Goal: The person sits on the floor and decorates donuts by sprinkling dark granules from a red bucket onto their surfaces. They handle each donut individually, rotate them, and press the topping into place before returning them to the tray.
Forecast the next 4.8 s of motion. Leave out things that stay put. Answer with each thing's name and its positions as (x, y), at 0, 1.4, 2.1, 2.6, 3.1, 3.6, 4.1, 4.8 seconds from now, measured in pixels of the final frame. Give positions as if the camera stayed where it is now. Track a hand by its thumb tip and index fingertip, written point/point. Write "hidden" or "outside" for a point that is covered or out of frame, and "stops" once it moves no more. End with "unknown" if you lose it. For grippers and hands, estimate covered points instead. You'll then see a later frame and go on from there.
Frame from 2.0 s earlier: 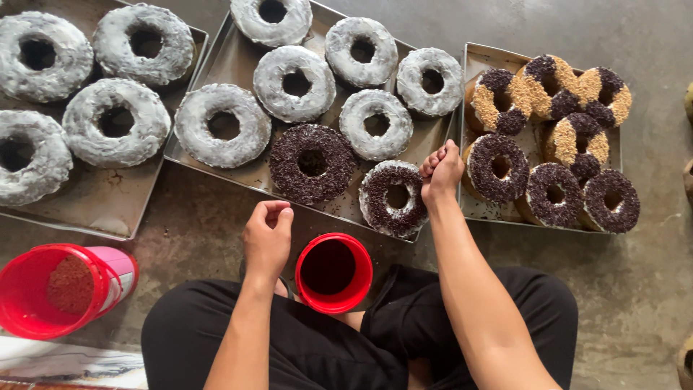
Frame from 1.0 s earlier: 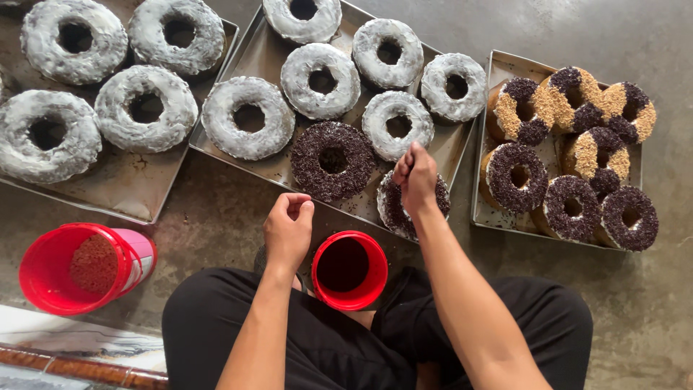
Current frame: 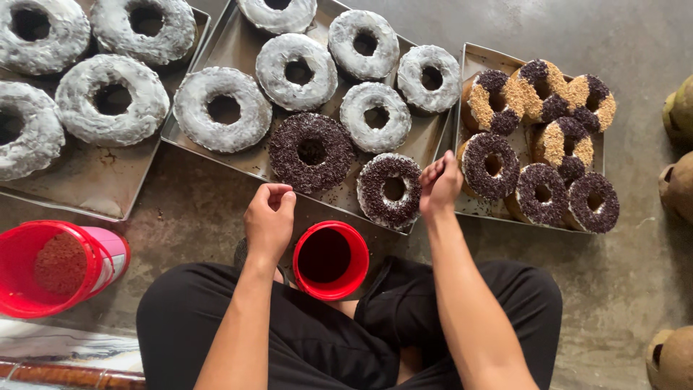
red bucket of dark sprinkles: (330, 260) (330, 260) (330, 249) (322, 249) (325, 255) stops
left hand: (289, 192)/(287, 190) (293, 192)/(290, 190) (301, 222)/(298, 213) (317, 210)/(306, 219) stops
right hand: (451, 152)/(442, 170) (416, 186)/(415, 207) (319, 261)/(308, 252) (327, 251)/(316, 242) (349, 195)/(373, 162) (341, 188)/(365, 156) (369, 176)/(398, 150) (366, 174)/(390, 146)

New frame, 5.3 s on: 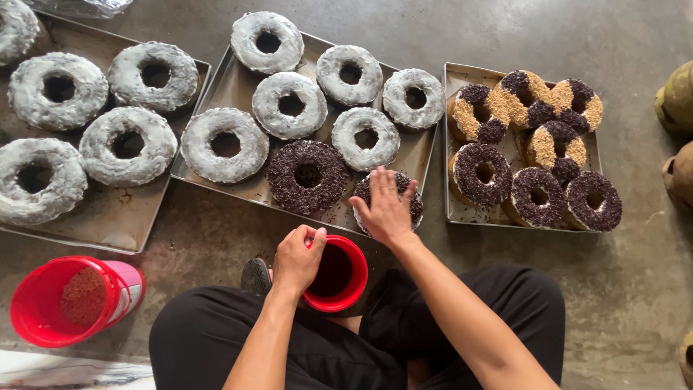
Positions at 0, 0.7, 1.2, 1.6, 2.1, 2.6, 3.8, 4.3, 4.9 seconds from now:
left hand: (323, 230)/(315, 238) (323, 230)/(315, 239) (322, 229)/(313, 238) (319, 230)/(310, 240) (317, 232)/(299, 222) (346, 260)/(310, 220) (343, 256)/(309, 219) stops
right hand: (354, 198)/(378, 169) (383, 202)/(413, 177) (361, 207)/(382, 172) (349, 237)/(359, 200) (357, 241)/(371, 204) (357, 245)/(367, 208) (371, 233)/(397, 201) (358, 241)/(381, 204) (380, 209)/(409, 186)

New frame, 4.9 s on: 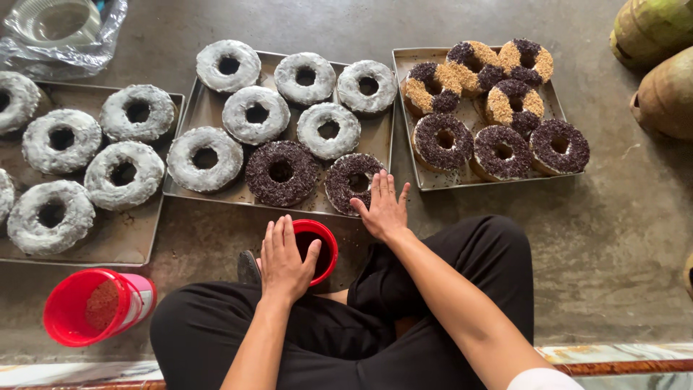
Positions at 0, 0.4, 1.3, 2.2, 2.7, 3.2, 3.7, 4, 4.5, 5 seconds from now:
right hand: (353, 200)/(379, 174) (346, 193)/(371, 165) (341, 219)/(367, 190) (340, 188)/(369, 164) (325, 194)/(345, 163) (318, 211)/(332, 177) (332, 233)/(342, 198) (339, 235)/(357, 200) (347, 224)/(375, 196) (343, 229)/(369, 197)

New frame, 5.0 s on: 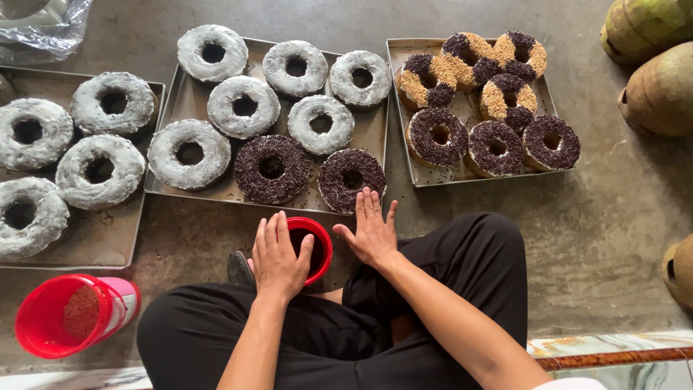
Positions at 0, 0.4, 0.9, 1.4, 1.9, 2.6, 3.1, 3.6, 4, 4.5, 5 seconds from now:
left hand: (309, 238)/(279, 212) (310, 238)/(280, 212) (312, 239)/(282, 213) (313, 239)/(282, 213) (311, 239)/(281, 213) (314, 239)/(284, 212) (314, 238)/(284, 213) (308, 234)/(284, 213) (262, 225)/(249, 218) (263, 225)/(252, 220) (269, 223)/(258, 218)
right hand: (339, 224)/(365, 190) (328, 226)/(340, 192) (316, 202)/(330, 169) (334, 184)/(351, 153) (368, 178)/(362, 169) (335, 223)/(351, 191) (338, 223)/(354, 191) (353, 206)/(379, 180) (347, 192)/(376, 170) (319, 183)/(342, 156) (346, 193)/(375, 167)

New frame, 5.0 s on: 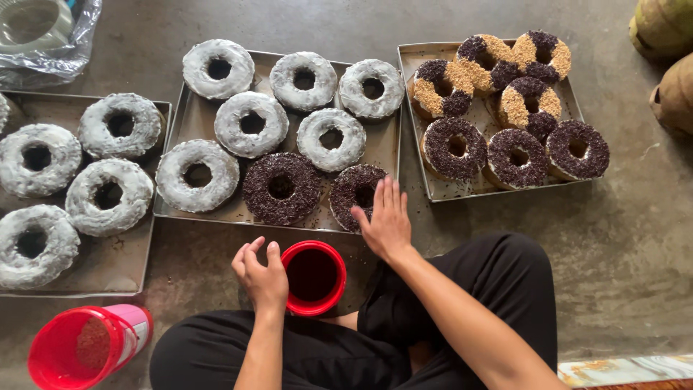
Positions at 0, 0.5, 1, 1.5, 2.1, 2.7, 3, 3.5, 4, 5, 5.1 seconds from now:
metal tray of white-frosted and chocolate-sprinkled donuts: (281, 141) (281, 141) (281, 141) (281, 141) (281, 146) (289, 147) (296, 142) (287, 141) (305, 156) (316, 140) (313, 140)
metal tray of peanut and chocolate-topped donuts: (495, 119) (495, 119) (495, 119) (495, 119) (495, 119) (495, 119) (495, 119) (495, 119) (505, 125) (494, 101) (494, 101)
left hand: (273, 244)/(262, 239) (277, 248)/(271, 243) (276, 249)/(270, 243) (258, 245)/(250, 240) (219, 228)/(224, 227) (237, 230)/(243, 235) (251, 233)/(255, 232) (244, 232)/(245, 229) (204, 249)/(192, 242) (227, 253)/(223, 248) (228, 253)/(223, 248)
right hand: (353, 209)/(382, 181) (357, 229)/(378, 201) (350, 245)/(375, 213) (368, 189)/(363, 183) (356, 249)/(356, 214) (405, 227)/(426, 208) (376, 199)/(377, 183) (401, 221)/(402, 219) (470, 204)/(476, 208) (347, 256)/(354, 241) (339, 263)/(342, 246)

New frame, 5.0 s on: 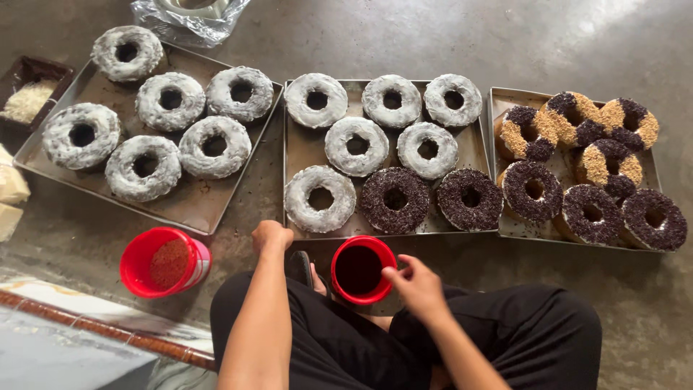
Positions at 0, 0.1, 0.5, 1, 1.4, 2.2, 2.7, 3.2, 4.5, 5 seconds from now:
red bucket of dark sprinkles: (364, 270) (361, 270) (379, 270) (373, 271) (375, 278) (373, 273) (371, 267) (367, 266) (358, 272) (365, 276)
left hand: (283, 238)/(279, 233) (283, 239)/(280, 233) (298, 233)/(294, 227) (354, 259)/(342, 241) (353, 275)/(349, 261) (348, 240)/(343, 247) (348, 235)/(345, 245) (349, 236)/(346, 247) (352, 248)/(344, 252) (347, 249)/(345, 257)
right hand: (395, 270)/(404, 259) (387, 274)/(393, 260) (407, 267)/(410, 260) (380, 277)/(378, 263) (361, 278)/(365, 273) (363, 253)/(366, 268) (395, 204)/(396, 224) (383, 145)/(378, 161) (314, 149)/(315, 167) (333, 171)/(335, 189)

